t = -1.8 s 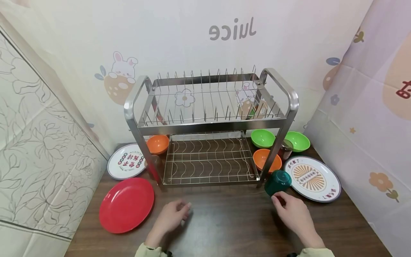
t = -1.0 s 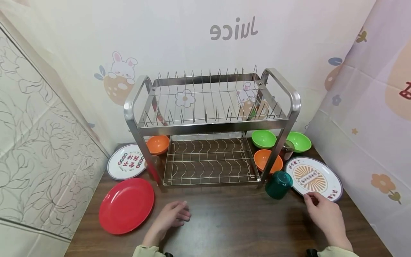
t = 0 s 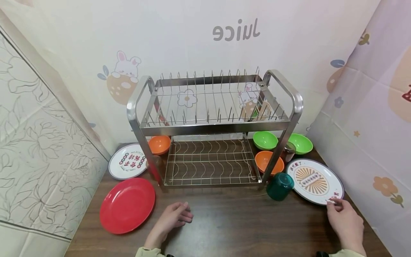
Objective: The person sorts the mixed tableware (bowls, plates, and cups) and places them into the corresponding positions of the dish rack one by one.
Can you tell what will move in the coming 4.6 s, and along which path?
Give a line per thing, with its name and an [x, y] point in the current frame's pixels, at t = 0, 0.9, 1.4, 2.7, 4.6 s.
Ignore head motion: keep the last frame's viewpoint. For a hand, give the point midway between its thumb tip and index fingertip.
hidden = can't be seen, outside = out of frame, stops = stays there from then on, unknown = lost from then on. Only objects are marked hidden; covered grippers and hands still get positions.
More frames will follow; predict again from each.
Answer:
right hand: [342, 203] [345, 200] [340, 204] [355, 210] unknown

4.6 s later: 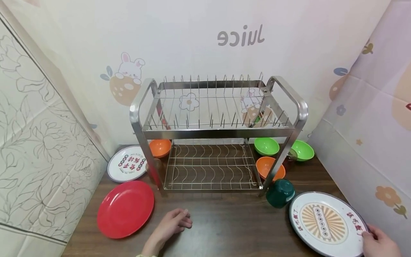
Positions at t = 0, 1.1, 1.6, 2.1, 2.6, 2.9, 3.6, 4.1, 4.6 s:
white plate with orange sunburst pattern: hidden hidden [266, 233] [237, 229] [226, 227] [223, 226] [204, 223] [184, 208] [167, 193]
left hand: [195, 215] [195, 216] [195, 217] [201, 218] [204, 210] [208, 211] [192, 204] [171, 190] [147, 176]

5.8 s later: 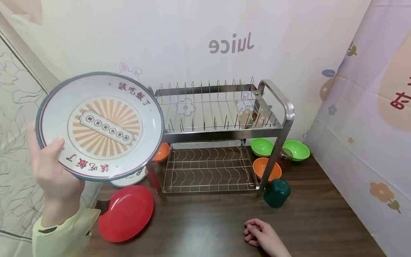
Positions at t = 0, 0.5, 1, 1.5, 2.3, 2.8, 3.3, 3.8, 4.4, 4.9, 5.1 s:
white plate with orange sunburst pattern: hidden [94, 100] [110, 81] [130, 80] [145, 86] [151, 94] [152, 94] [154, 94] [150, 95] stops

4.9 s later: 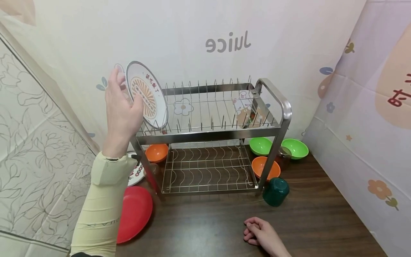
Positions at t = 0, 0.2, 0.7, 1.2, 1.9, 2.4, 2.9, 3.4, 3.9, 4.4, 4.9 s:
red plate: [134, 213] [134, 213] [134, 213] [134, 213] [134, 213] [134, 213] [127, 215] [128, 215] [132, 216] [142, 222] [162, 227]
left hand: [133, 80] [136, 78] [119, 98] [104, 144] [100, 191] [108, 201] [106, 207] [108, 208] [111, 209] [125, 211] [150, 211]

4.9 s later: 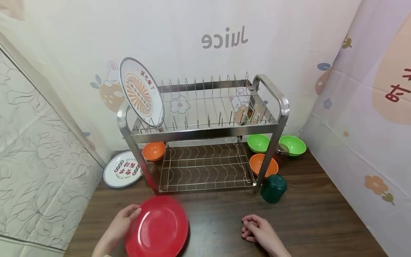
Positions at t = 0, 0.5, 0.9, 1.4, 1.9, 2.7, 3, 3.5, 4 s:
red plate: [157, 228] [188, 233] [205, 233] [212, 235] [219, 228] [238, 201] [236, 193] [234, 178] [219, 164]
left hand: [147, 210] [179, 213] [193, 215] [197, 222] [192, 220] [186, 218] stops
right hand: [250, 224] [236, 228] [235, 228] [239, 228] [248, 222] [266, 186] [262, 177] [258, 161] [244, 144]

